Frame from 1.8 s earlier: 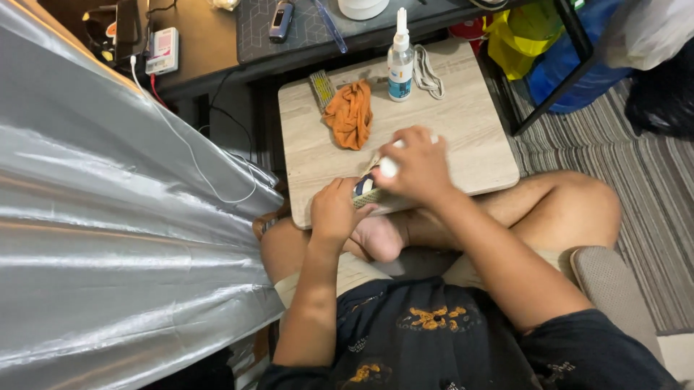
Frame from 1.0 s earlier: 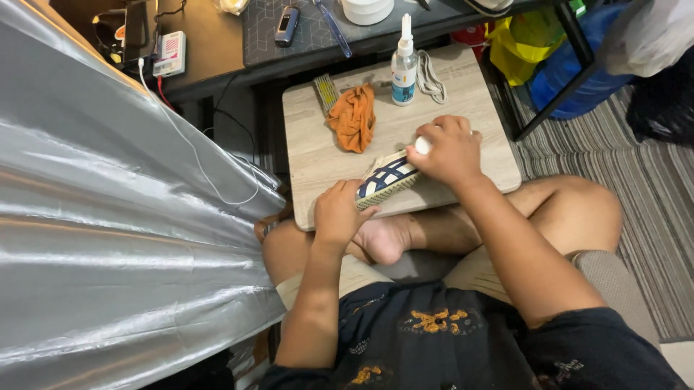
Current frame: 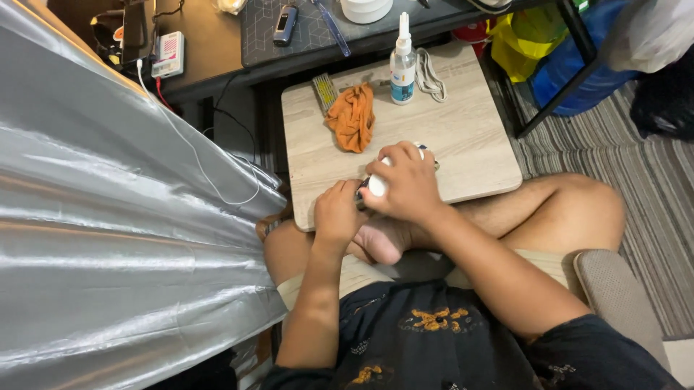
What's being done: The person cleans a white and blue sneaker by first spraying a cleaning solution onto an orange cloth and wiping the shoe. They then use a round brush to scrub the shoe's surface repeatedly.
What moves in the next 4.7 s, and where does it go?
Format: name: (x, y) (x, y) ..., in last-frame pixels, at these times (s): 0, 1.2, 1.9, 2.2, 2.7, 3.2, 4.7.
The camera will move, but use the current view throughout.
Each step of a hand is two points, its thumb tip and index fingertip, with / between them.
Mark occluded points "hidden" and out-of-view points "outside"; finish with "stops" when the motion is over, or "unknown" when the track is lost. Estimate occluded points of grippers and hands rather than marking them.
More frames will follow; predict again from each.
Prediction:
white scrub brush: (394, 171) (431, 151) (431, 151) (391, 167) (413, 157) (434, 142) (437, 144)
right hand: (362, 190)/(371, 175) (403, 164)/(411, 149) (402, 165)/(410, 148) (362, 189)/(368, 172) (382, 176)/(390, 157) (404, 161)/(411, 144) (406, 159)/(414, 142)

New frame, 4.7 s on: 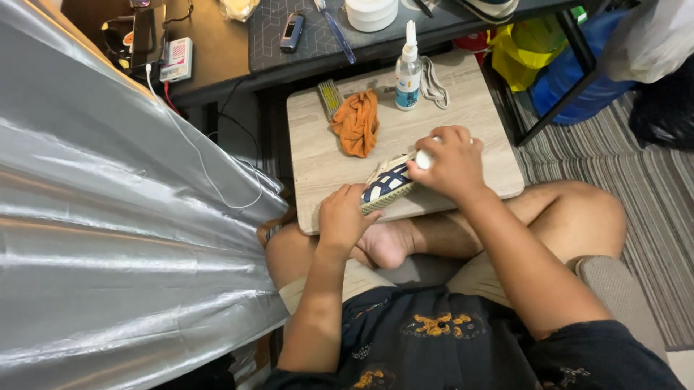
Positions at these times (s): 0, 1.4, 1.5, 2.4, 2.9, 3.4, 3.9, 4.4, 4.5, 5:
white scrub brush: (441, 151) (439, 148) (440, 148) (401, 174) (441, 150) (436, 155) (401, 176) (417, 166) (400, 174) (443, 153)
right hand: (410, 165)/(418, 148) (409, 162)/(418, 146) (409, 162)/(418, 147) (369, 193)/(378, 176) (411, 166)/(419, 150) (406, 171)/(413, 154) (373, 199)/(377, 180) (388, 182)/(397, 166) (372, 195)/(379, 179) (411, 169)/(420, 153)

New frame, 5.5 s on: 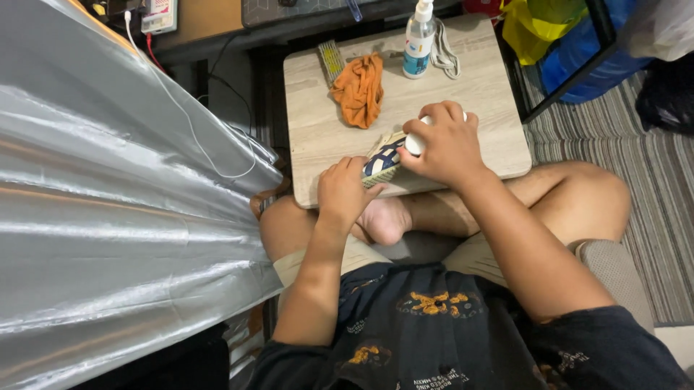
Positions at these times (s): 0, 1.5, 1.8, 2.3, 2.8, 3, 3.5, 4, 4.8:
white scrub brush: (433, 132) (426, 137) (416, 144) (408, 150) (411, 146) (430, 135) (424, 139) (433, 135) (411, 149)
right hand: (401, 151)/(410, 132) (396, 156)/(402, 135) (385, 164)/(393, 147) (377, 168)/(382, 153) (380, 165)/(386, 150) (397, 151)/(406, 136) (390, 152)/(400, 140) (401, 145)/(412, 138) (374, 163)/(385, 156)

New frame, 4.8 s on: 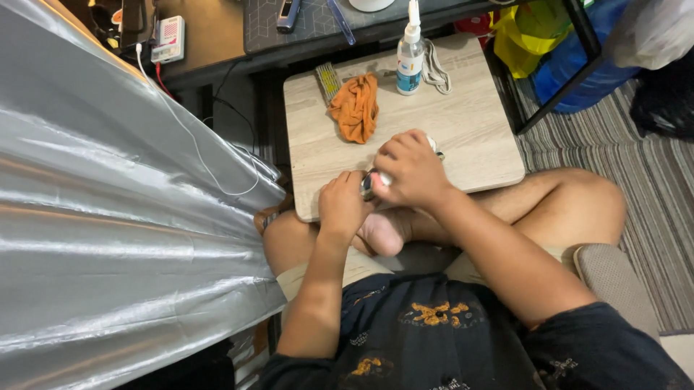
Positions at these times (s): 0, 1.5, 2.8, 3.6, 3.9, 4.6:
white scrub brush: (407, 161) (407, 153) (418, 143) (390, 161) (417, 143) (434, 132)
right hand: (371, 176)/(382, 169) (381, 174)/(390, 136) (394, 168)/(403, 132) (368, 188)/(374, 151) (394, 170)/(401, 132) (409, 153)/(421, 120)

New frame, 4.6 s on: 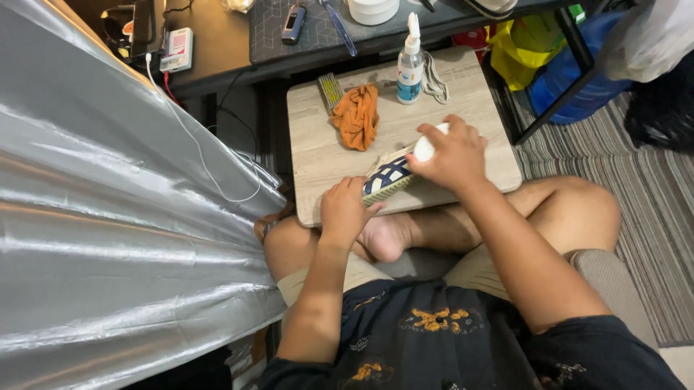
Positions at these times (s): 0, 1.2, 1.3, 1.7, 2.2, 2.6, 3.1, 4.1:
white scrub brush: (434, 141) (406, 159) (426, 147) (394, 168) (406, 160) (432, 146) (417, 153) (410, 156)
right hand: (409, 160)/(421, 128) (383, 184)/(390, 148) (402, 170)/(413, 137) (371, 196)/(377, 158) (382, 182)/(392, 148) (407, 168)/(419, 135) (394, 177)/(404, 140) (386, 176)/(397, 143)

